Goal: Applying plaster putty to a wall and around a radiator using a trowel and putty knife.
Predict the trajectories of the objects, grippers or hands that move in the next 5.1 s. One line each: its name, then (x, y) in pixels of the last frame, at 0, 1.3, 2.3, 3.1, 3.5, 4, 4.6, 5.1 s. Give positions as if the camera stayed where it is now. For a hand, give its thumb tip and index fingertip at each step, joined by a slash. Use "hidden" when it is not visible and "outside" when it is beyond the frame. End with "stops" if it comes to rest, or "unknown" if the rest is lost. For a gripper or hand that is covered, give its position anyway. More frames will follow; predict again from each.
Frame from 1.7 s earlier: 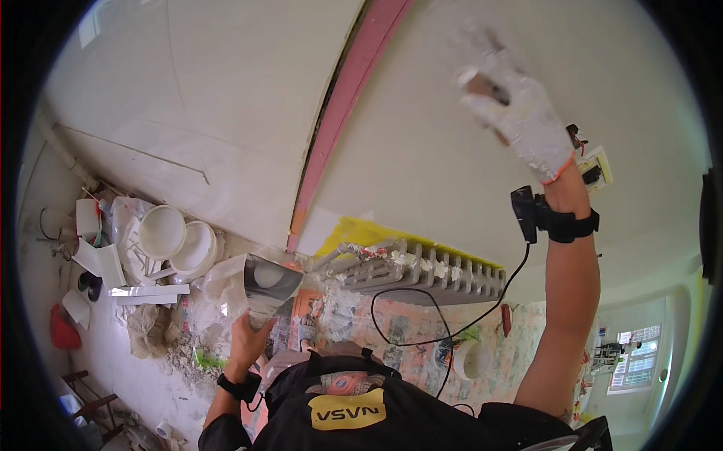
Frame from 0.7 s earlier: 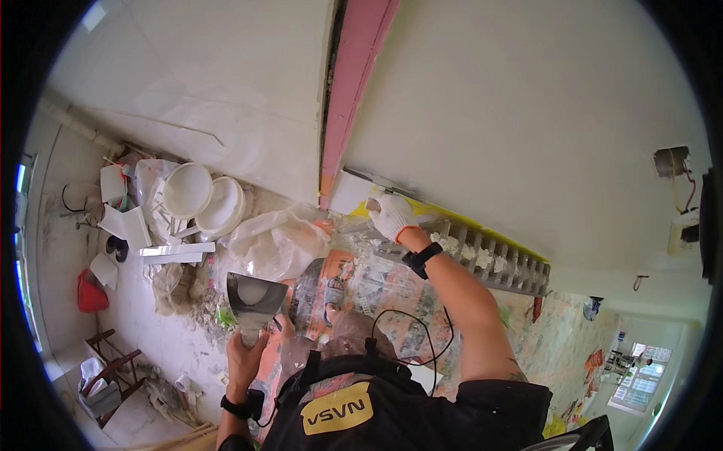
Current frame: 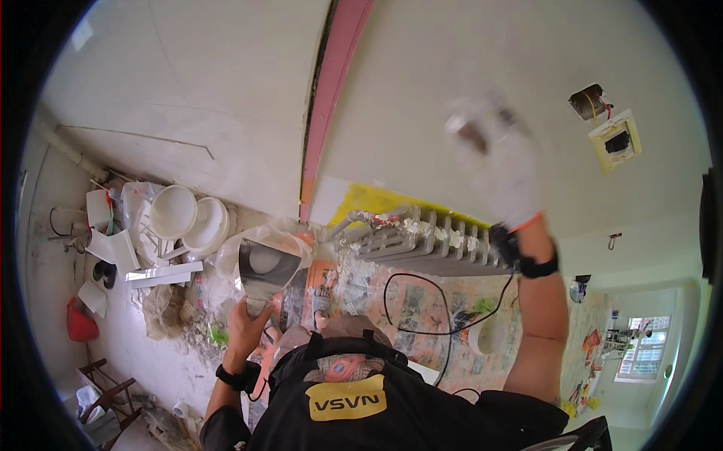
rectangular plastering trowel: (491, 115) (435, 179) (421, 202) (405, 210) (368, 237) (284, 295) (203, 295) (141, 242)
wide metal putty knife: (264, 272) (316, 269) (281, 297) (280, 298) (268, 266) (199, 266) (147, 291) (139, 310)
left hand: (272, 307)/(265, 300) (310, 303)/(298, 292) (283, 329)/(272, 326) (286, 326)/(276, 323) (276, 304)/(268, 298) (211, 306)/(205, 295) (163, 322)/(156, 313) (156, 335)/(150, 330)
right hand: (450, 140)/(453, 122) (431, 213)/(423, 210) (405, 224)/(411, 217) (391, 232)/(395, 221) (379, 280)/(371, 271) (293, 339)/(292, 316) (225, 322)/(224, 321) (166, 328)/(162, 303)

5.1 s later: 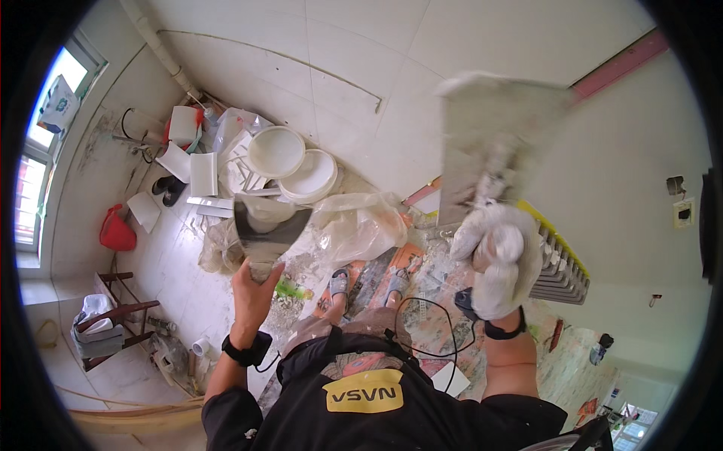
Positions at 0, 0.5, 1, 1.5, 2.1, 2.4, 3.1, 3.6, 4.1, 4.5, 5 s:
rectangular plastering trowel: (495, 158) (454, 188) (514, 182) (504, 170) (554, 210) (571, 243) (557, 230) (547, 216) (536, 213) (525, 202) (517, 203)
wide metal putty knife: (268, 233) (265, 245) (325, 245) (355, 243) (409, 233) (419, 237) (433, 243) (410, 248) (407, 250) (395, 253) (400, 245)
left hand: (282, 267)/(273, 260) (282, 278)/(275, 277) (333, 277)/(321, 278) (367, 278)/(356, 280) (416, 263)/(403, 263) (422, 268)/(408, 263) (432, 271)/(423, 262) (411, 276)/(400, 272) (410, 278)/(399, 277) (398, 282)/(388, 281) (405, 274)/(395, 273)
right hand: (482, 248)/(462, 223) (436, 212)/(441, 212) (492, 193)/(497, 188) (487, 184)/(494, 179) (537, 221)/(543, 216) (556, 246)/(562, 238) (539, 238)/(542, 227) (534, 229)/(534, 228) (523, 224)/(525, 222) (511, 213)/(511, 213) (505, 222)/(504, 209)

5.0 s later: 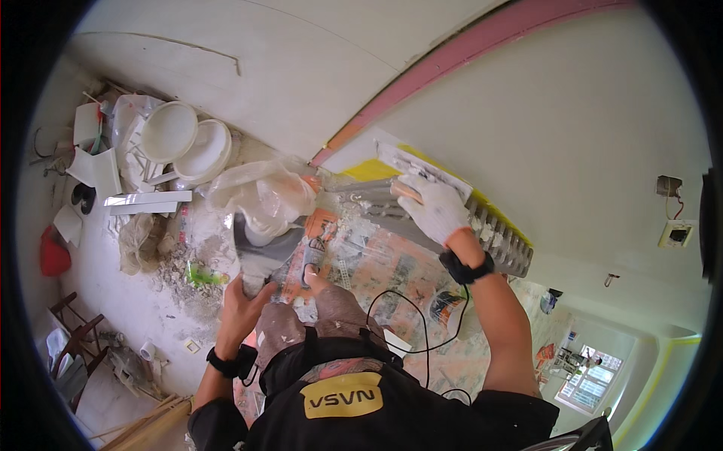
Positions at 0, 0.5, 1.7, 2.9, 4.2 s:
rectangular plastering trowel: (424, 175) (357, 237) (178, 270) (349, 239) (464, 163)
wide metal putty knife: (263, 247) (233, 230) (141, 259) (275, 305) (268, 207)
left hand: (272, 285)/(263, 282) (242, 282)/(235, 268) (166, 308)/(166, 305) (256, 366)/(256, 334) (275, 250)/(261, 240)
right hand: (405, 202)/(406, 182) (350, 305)/(339, 265) (230, 335)/(209, 287) (355, 282)/(361, 227) (421, 189)/(426, 179)

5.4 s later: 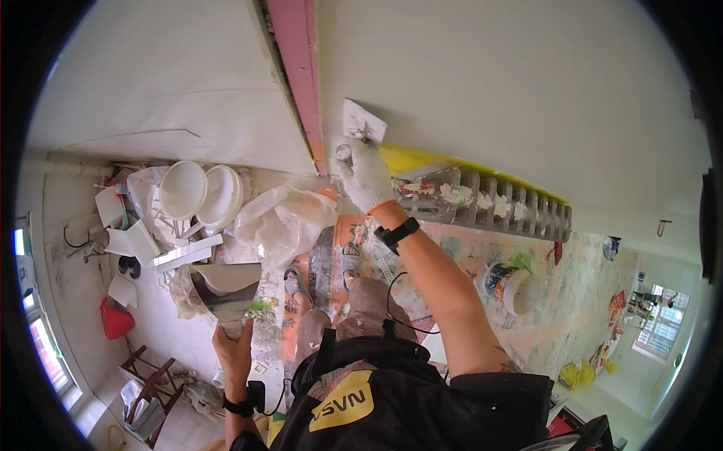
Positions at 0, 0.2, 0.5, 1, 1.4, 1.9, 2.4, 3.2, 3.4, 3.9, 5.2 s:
rectangular plastering trowel: (363, 125) (411, 133) (455, 142) (454, 168) (455, 162) (520, 139) (383, 301) (479, 172) (470, 164) (475, 126) (500, 172)
wide metal putty knife: (228, 293) (240, 281) (258, 272) (258, 276) (253, 278) (287, 258) (351, 314) (284, 265) (278, 269) (282, 269) (261, 279)
left hand: (250, 321)/(242, 320) (258, 311)/(249, 310) (272, 305)/(261, 302) (267, 309)/(255, 304) (267, 311)/(259, 308) (288, 295)/(280, 284) (338, 354)/(341, 324) (304, 301)/(295, 303) (302, 303)/(292, 308) (304, 309)/(295, 310) (285, 319)/(275, 317)
right hand: (340, 161)/(347, 148) (384, 167)/(391, 153) (428, 175)/(434, 162) (445, 196)/(446, 181) (448, 186)/(450, 177) (498, 183)/(503, 164) (425, 279)/(411, 290) (472, 199)/(474, 188) (465, 193)/(466, 183) (460, 167)/(463, 148) (495, 199)/(496, 189)

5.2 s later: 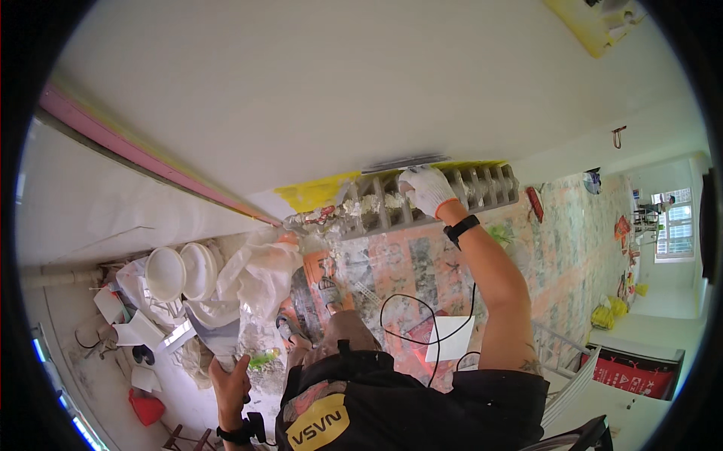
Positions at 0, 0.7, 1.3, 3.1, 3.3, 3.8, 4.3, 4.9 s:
rectangular plastering trowel: (404, 166) (325, 187) (311, 131) (372, 382) (437, 357) (411, 326) (371, 362) (418, 370)
wide metal putty knife: (218, 330) (220, 336) (218, 331) (247, 335) (288, 370) (261, 357) (246, 325) (399, 341)
left hand: (246, 358)/(239, 358) (249, 356)/(244, 361) (248, 356)/(244, 364) (232, 363)/(225, 345) (289, 407)/(273, 378) (274, 397)/(256, 378) (242, 361)/(236, 342) (356, 329)/(377, 320)
right hand: (410, 192)/(407, 183) (330, 213)/(326, 204) (319, 181)/(315, 164) (353, 370)/(341, 360) (423, 351)/(412, 341) (396, 322)/(398, 317) (383, 356)/(368, 346) (431, 375)/(420, 363)

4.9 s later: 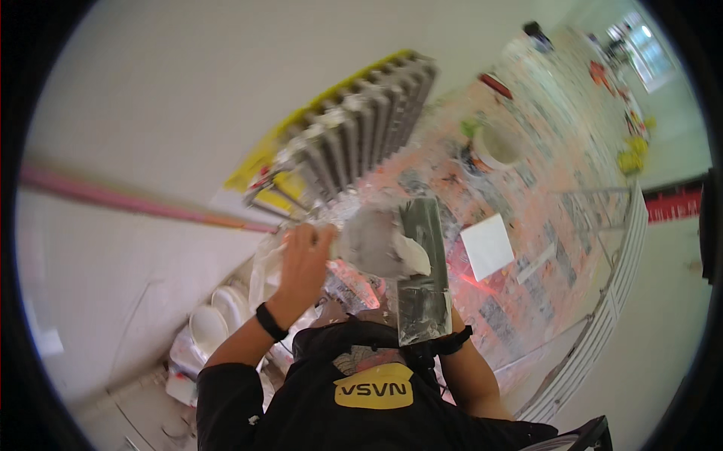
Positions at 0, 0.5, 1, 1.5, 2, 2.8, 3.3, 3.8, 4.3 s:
rectangular plastering trowel: (424, 271) (571, 208) (547, 231) (530, 232) (533, 218) (533, 176) (532, 198) (362, 267) (251, 336)
wide metal putty knife: (371, 242) (516, 198) (500, 131) (477, 156) (494, 153) (541, 160) (489, 126) (314, 247) hidden
left hand: (321, 251)/(332, 231) (503, 217)/(496, 207) (489, 134)/(485, 128) (474, 153)/(467, 149) (495, 154)/(487, 151) (518, 145)/(530, 140) (481, 175)/(474, 171) (314, 302)/(306, 287) (243, 351)/(253, 334)
right hand: (441, 270)/(421, 262) (572, 204)/(566, 193) (552, 230)/(552, 234) (533, 234)/(535, 237) (536, 221)/(537, 223) (539, 189)/(533, 182) (526, 193)/(519, 187) (347, 287)/(332, 294) (269, 328)/(265, 324)

